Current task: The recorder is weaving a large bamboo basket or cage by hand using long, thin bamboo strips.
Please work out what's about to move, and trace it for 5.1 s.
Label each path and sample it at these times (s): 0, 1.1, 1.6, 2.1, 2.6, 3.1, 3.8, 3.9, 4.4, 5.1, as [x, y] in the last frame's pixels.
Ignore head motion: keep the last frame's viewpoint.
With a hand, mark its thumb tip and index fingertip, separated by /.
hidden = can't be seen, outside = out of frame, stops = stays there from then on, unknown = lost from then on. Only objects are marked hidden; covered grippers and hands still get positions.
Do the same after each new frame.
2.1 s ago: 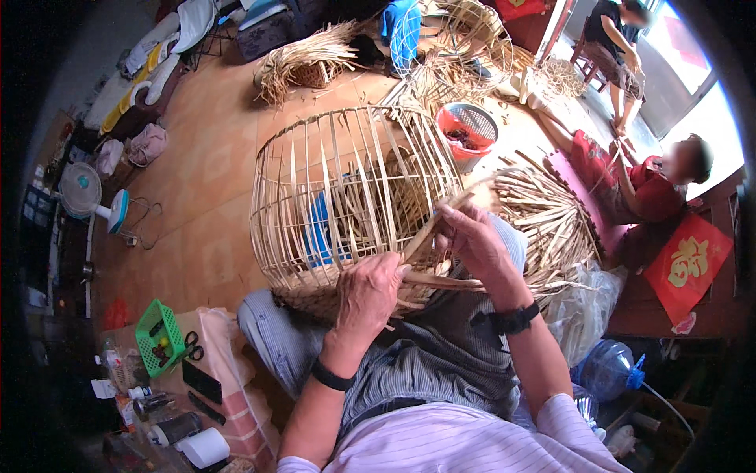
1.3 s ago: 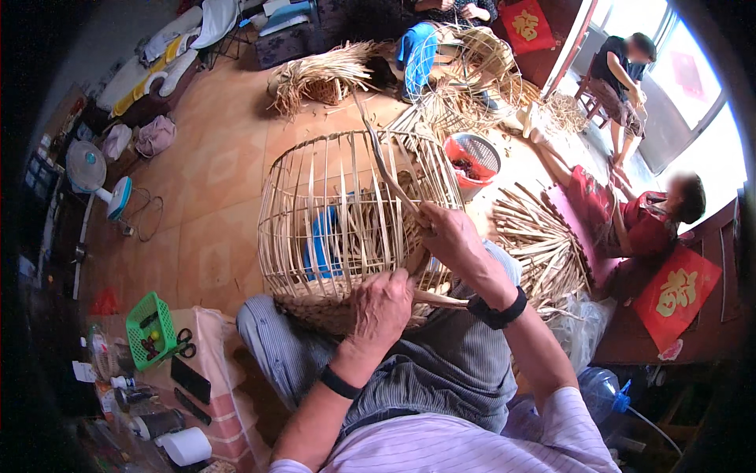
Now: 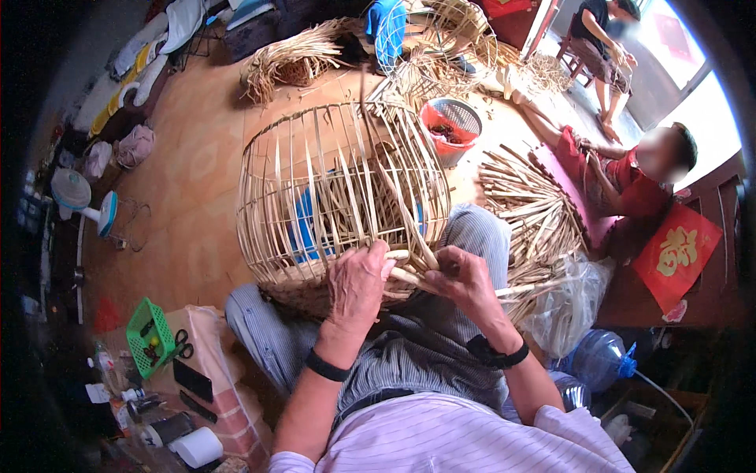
long tan weaving strip: [408, 219] [391, 192] [352, 175] [374, 208] [375, 198] [380, 205] [380, 218] [393, 214] [445, 250] [430, 249]
long tan weaving strip: [416, 280] [423, 289] [409, 294] [395, 289] [405, 293] [408, 291] [420, 302] [423, 301] [431, 306] [431, 313]
left hand: [389, 264]/[382, 254] [385, 269]/[378, 268] [349, 253]/[341, 256] [335, 256]/[339, 244] [349, 258]/[357, 239] [341, 258]/[346, 248] [342, 257]/[348, 245] [344, 256]/[349, 244] stops
right hand: [427, 276]/[432, 268] [420, 225]/[426, 244] [370, 183]/[387, 213] [397, 232]/[403, 263] [408, 211]/[412, 244] [407, 219]/[415, 252] [401, 234]/[396, 250] [428, 230]/[422, 248] [524, 240]/[496, 249] [445, 341]/[453, 344]

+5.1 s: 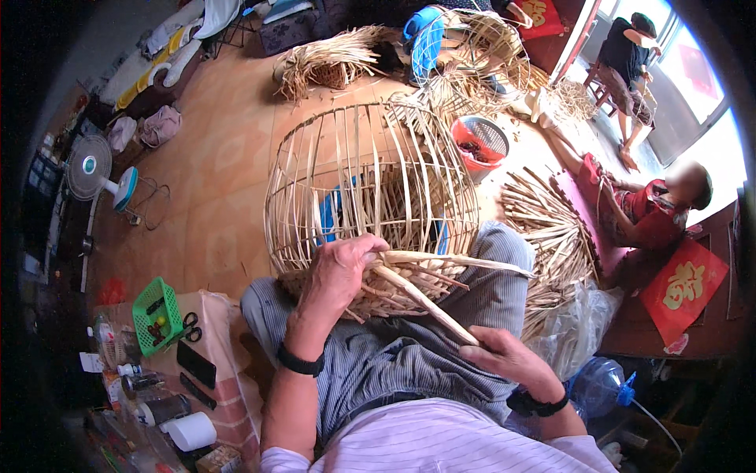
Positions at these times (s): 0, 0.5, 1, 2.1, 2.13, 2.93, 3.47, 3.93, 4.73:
long tan weaving strip: [455, 260] [454, 260] [503, 270] [427, 258] [424, 258] [426, 266] [442, 272] [435, 269] [418, 278]
long tan weaving strip: [449, 322] [504, 231] [480, 185] [375, 155] [371, 151] [407, 191] [426, 198] [425, 180] [410, 222]
left hand: [374, 256]/[381, 244] [392, 273]/[389, 249] [384, 261]/[380, 249] [391, 249]/[380, 242] [391, 249]/[380, 243] [388, 245]/[379, 244] [399, 254]/[391, 249] [393, 243]/[382, 244] [354, 255]/[371, 233]
right hand: [460, 349]/[467, 353] [562, 238]/[512, 255] [418, 217]/[412, 213] [405, 182]/[404, 171] [405, 185]/[404, 169] [423, 239]/[441, 235] [448, 222]/[463, 212] [442, 185]/[447, 178] [412, 256]/[421, 243]

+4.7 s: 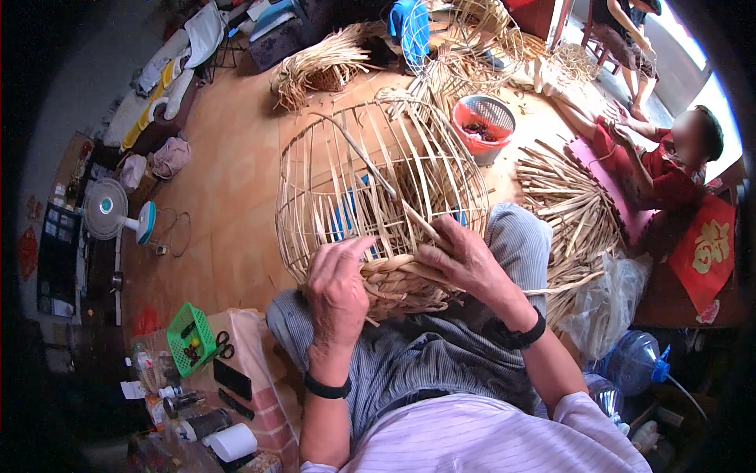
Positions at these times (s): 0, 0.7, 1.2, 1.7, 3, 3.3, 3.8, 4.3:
long tan weaving strip: [431, 274] [453, 279] [462, 284] [475, 290] [498, 200] [468, 202] [473, 245] [459, 260]
long tan weaving strip: [416, 219] [441, 205] [452, 215] [486, 253] [486, 259] [527, 263] [518, 280] [520, 289]
left hand: [361, 261]/[374, 237] [406, 287]/[404, 237] [404, 262]/[414, 246] [406, 256]/[408, 245] [424, 262]/[414, 244] [416, 260]/[409, 242] [406, 274]/[412, 243] [365, 275]/[358, 251]
right hand: [422, 253]/[431, 238] [490, 213]/[485, 230] [503, 229]/[483, 248] [562, 232]/[537, 232] [568, 200]/[544, 206] [427, 241]/[426, 220] [436, 279]/[433, 261] [438, 278]/[443, 268]

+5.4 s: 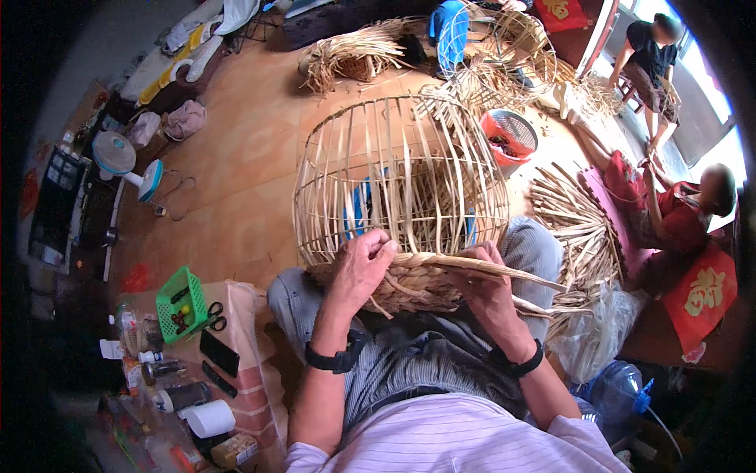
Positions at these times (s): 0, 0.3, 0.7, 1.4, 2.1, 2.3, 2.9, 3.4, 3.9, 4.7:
long tan weaving strip: [472, 265] [484, 268] [501, 253] [496, 207] [456, 189] [454, 195] [454, 195] [440, 191] [447, 220] [440, 230]
long tan weaving strip: [528, 306] [535, 307] [474, 288] [492, 293] [533, 311] [475, 294] [473, 295] [472, 292] [482, 292] [481, 313]
left hand: [395, 245]/[387, 254] [399, 249]/[401, 231] [435, 270]/[441, 246] [438, 261]/[447, 223] [436, 270]/[438, 259] [436, 267]/[435, 258] [440, 268]/[435, 261] [436, 272]/[438, 251] [446, 249]/[438, 251] [446, 252]/[438, 255]
right hand: [455, 277]/[457, 262] [460, 278]/[465, 256] [472, 263]/[468, 246] [480, 221]/[478, 209] [458, 236]/[462, 226] [456, 245]/[461, 231] [452, 258]/[456, 231] [450, 243]/[463, 234] [472, 251]/[473, 251] [486, 282]/[486, 288]

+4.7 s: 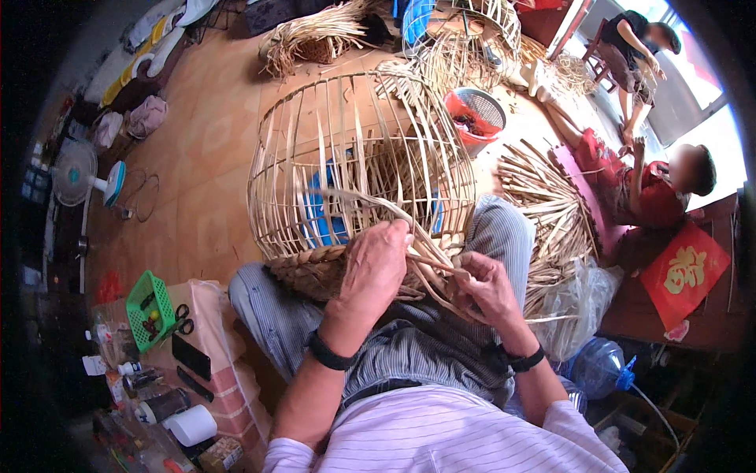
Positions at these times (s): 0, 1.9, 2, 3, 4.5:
long tan weaving strip: [399, 213] [466, 245] [467, 245] [468, 258] [450, 254]
long tan weaving strip: [449, 298] [449, 276] [450, 277] [495, 175] [418, 134]
left hand: [406, 236]/[398, 239] [379, 243]/[400, 223] [380, 244]/[401, 224] [414, 242]/[409, 229] [417, 224]/[408, 201]
right hand: [453, 265]/[452, 271] [466, 294]/[473, 280] [455, 299]/[463, 280] [499, 201]/[519, 187] [416, 173]/[420, 159]

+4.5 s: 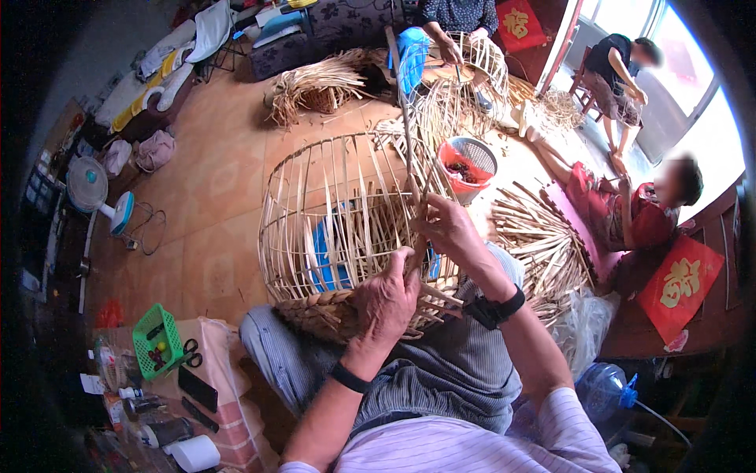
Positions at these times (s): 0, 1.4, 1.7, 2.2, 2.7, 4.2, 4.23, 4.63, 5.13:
long tan weaving strip: [445, 297] [458, 343] [464, 344] [452, 342] [412, 348] [413, 350] [413, 351] [467, 323] [443, 247]
long tan weaving strip: [416, 189] [429, 254] [427, 248] [414, 232] [395, 233] [439, 299] [439, 299] [462, 299] [431, 317]
left hand: [415, 271]/[407, 251] [411, 278]/[399, 264] [407, 279]/[395, 277] [407, 291]/[389, 291] [354, 303]/[346, 292] [310, 328]/[315, 303] [319, 328]/[325, 303] [370, 325]/[375, 302] [366, 319]/[368, 302]
right hand: [415, 225]/[417, 212] [450, 314]/[451, 303] [444, 285]/[444, 281] [438, 275]/[440, 283] [422, 245]/[415, 258] [438, 372]/[436, 353] [434, 376]/[430, 354] [495, 343]/[473, 320] [429, 256]/[417, 260]

